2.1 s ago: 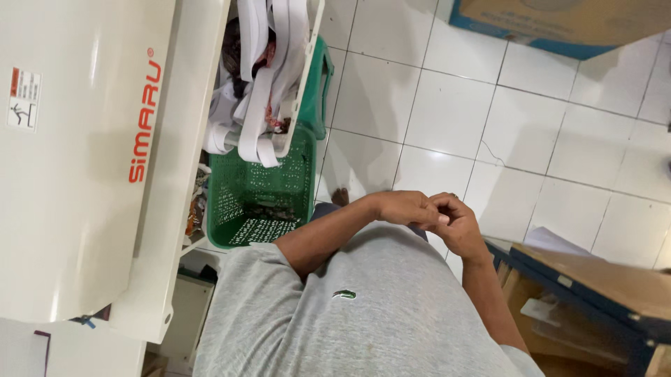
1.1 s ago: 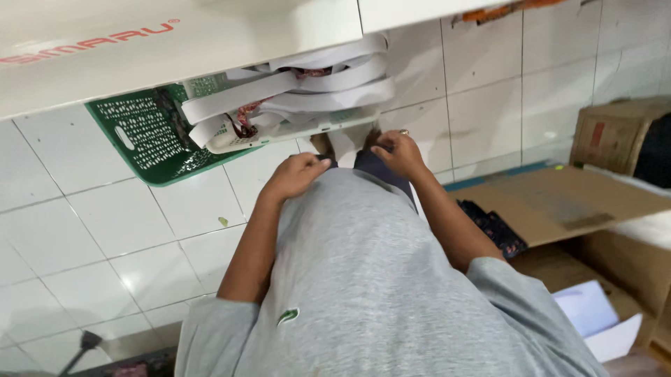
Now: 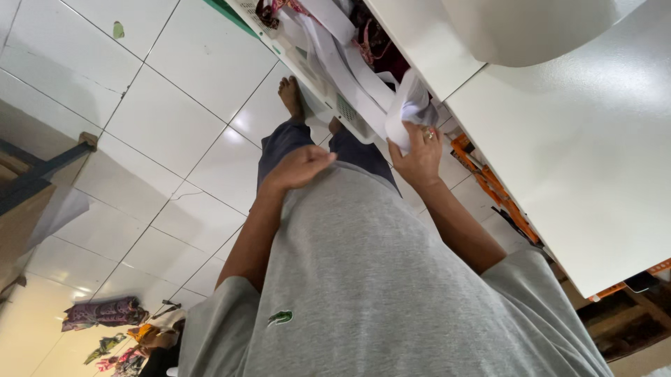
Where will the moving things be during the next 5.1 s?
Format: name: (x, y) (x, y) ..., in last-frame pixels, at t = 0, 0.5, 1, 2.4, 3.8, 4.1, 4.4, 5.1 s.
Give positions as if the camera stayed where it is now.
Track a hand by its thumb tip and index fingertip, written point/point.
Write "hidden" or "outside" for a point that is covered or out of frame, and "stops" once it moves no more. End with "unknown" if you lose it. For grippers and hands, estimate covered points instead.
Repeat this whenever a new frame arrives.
white interfacing strip: (404, 105) (289, 52) (332, 48) (294, 66) (294, 66) (294, 66) (294, 66) hidden
stack of magenta patterned fabric strips: (390, 58) (390, 58) (390, 58) (433, 106) outside outside outside outside
left hand: (334, 155)/(327, 161) (291, 65)/(298, 64) (263, 62)/(232, 49) (273, 200)/(261, 200) (293, 284)/(353, 236) (223, 314)/(260, 266) (327, 316)/(353, 305) outside
right hand: (390, 140)/(404, 122) (337, 156)/(349, 132) (353, 95)/(358, 76) (428, 104)/(439, 93) outside/(414, 343) (450, 349)/(441, 320) (513, 345)/(502, 312) (603, 323)/(589, 311)

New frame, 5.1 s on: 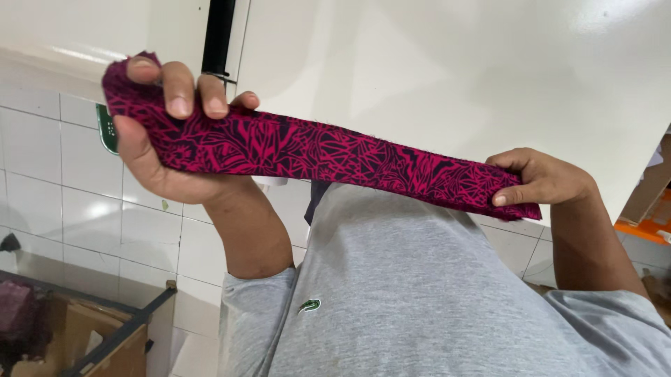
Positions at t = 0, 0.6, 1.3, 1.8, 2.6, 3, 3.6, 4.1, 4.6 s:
stack of magenta patterned fabric strips: (325, 155) (307, 161) (308, 162) (366, 185) (348, 159) (383, 145) (385, 145) (389, 139) (389, 139)
magenta patterned fabric strip: hidden hidden hidden hidden hidden hidden hidden (349, 108) (413, 77)
left hand: (121, 123)/(147, 83) (95, 127)/(124, 85) (74, 123)/(117, 88) (172, 223)/(168, 229) (219, 132)/(203, 117) (276, 133)/(265, 132) (255, 130)/(253, 130) (248, 78)/(245, 77) (267, 46)/(255, 39)
right hand: (496, 200)/(484, 196) (500, 203)/(495, 198) (519, 213)/(515, 205) (564, 160)/(607, 171) (534, 162)/(539, 149) (496, 166)/(504, 151) (496, 140)/(505, 123) (426, 151)/(427, 145) (540, 100)/(551, 93)

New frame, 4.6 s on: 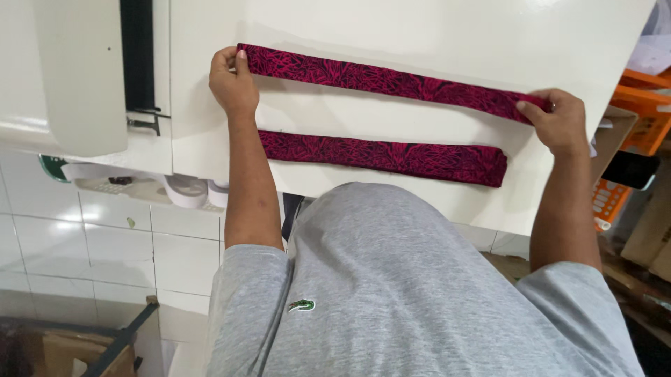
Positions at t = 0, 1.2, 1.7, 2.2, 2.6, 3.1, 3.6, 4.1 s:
white interfacing strip: hidden (222, 180) (220, 163) (197, 202) (251, 168) (374, 128) (407, 81) (407, 80)
left hand: (240, 53)/(229, 46) (222, 193)/(221, 193) (235, 165)/(220, 170) (176, 195)/(187, 188) (241, 203)/(247, 189) (263, 108)/(264, 105) (269, 56)/(262, 57) (260, 55)/(253, 58)
right hand: (520, 107)/(532, 99) (471, 80)/(479, 66) (467, 98)/(482, 85) (409, 116)/(415, 103) (306, 224)/(290, 179) (496, 155)/(504, 150) (517, 103)/(531, 99) (529, 97)/(540, 87)

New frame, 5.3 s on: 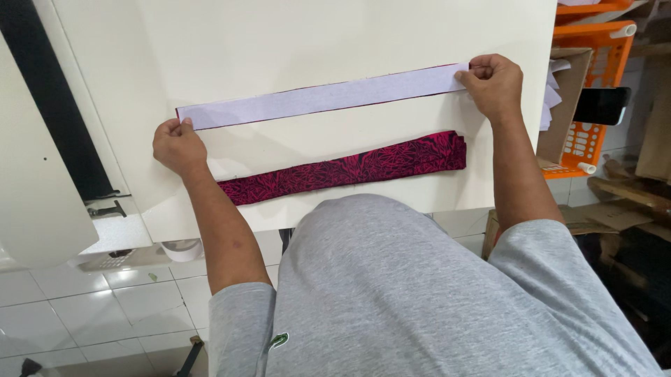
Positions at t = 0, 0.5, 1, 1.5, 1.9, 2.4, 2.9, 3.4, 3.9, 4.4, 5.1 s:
magenta patterned fabric strip: (323, 98) (323, 98) (323, 98) (323, 98) (323, 98) (323, 98) (282, 88) (222, 75) (202, 75) (181, 76) (153, 76)
white interfacing strip: (323, 98) (323, 98) (330, 96) (335, 96) (317, 94) (296, 91) (279, 88) (221, 75) (202, 74) (182, 76) (154, 75)
left hand: (187, 120)/(181, 123) (186, 122)/(181, 124) (189, 122)/(180, 126) (228, 122)/(204, 114) (240, 111)/(199, 104) (237, 102)/(182, 97) (221, 100)/(160, 96) (152, 85)/(95, 88) (112, 76)/(70, 89) (199, 81)/(138, 76) (316, 91)/(269, 54)
right hand: (461, 74)/(472, 66) (460, 74)/(473, 67) (462, 76)/(479, 64) (464, 77)/(483, 63) (468, 80)/(480, 69) (393, 121)/(409, 78) (407, 97)/(432, 60) (440, 83)/(463, 55) (450, 88)/(469, 64) (440, 82)/(466, 56) (431, 80)/(460, 53)

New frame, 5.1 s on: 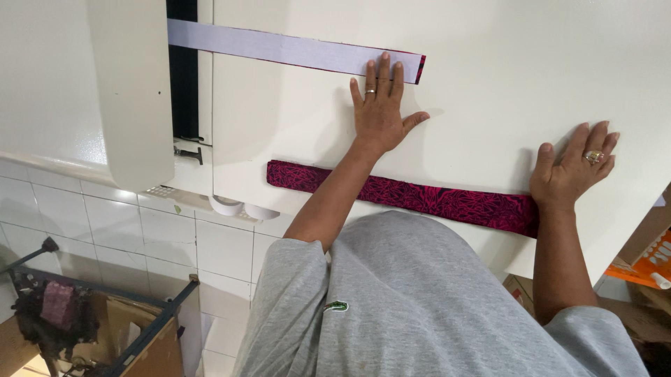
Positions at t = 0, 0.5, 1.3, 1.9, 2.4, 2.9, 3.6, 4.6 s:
magenta patterned fabric strip: hidden hidden hidden (364, 198) (404, 139) (399, 122) stops
left hand: (427, 114)/(395, 62) (406, 123)/(369, 78) (274, 178)/(267, 182) (291, 229)/(291, 222) (259, 118)/(259, 118) (221, 213)/(229, 211) (250, 186)/(240, 179) (252, 199)/(254, 199)
right hand: (547, 142)/(587, 124) (549, 142)/(586, 126) (520, 159)/(537, 143) (384, 213)/(379, 180) (537, 181)/(542, 171) (588, 175)/(614, 162) (573, 190)/(603, 179) (561, 180)/(583, 166)

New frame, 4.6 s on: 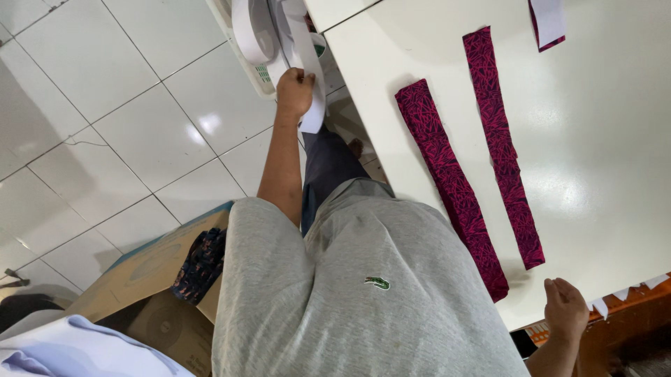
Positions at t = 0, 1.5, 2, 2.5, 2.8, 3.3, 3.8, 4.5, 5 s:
white interfacing strip: (302, 58) (298, 80) (462, 185) (507, 193) (515, 184) (513, 181) stops
left hand: (311, 75)/(305, 75) (297, 98)/(305, 91) (471, 199)/(483, 190) (468, 85)/(462, 80) (479, 61)/(474, 53) (474, 45)/(466, 37) (481, 46)/(468, 40) (478, 43)/(466, 35) (480, 44)/(470, 41)
right hand: (548, 282)/(558, 283) (537, 246)/(546, 240) (477, 238)/(476, 233) (542, 274)/(536, 268) (541, 268)/(535, 265) (535, 265)/(533, 266) (524, 266)/(524, 274) (537, 265)/(528, 275) (533, 264)/(526, 275)

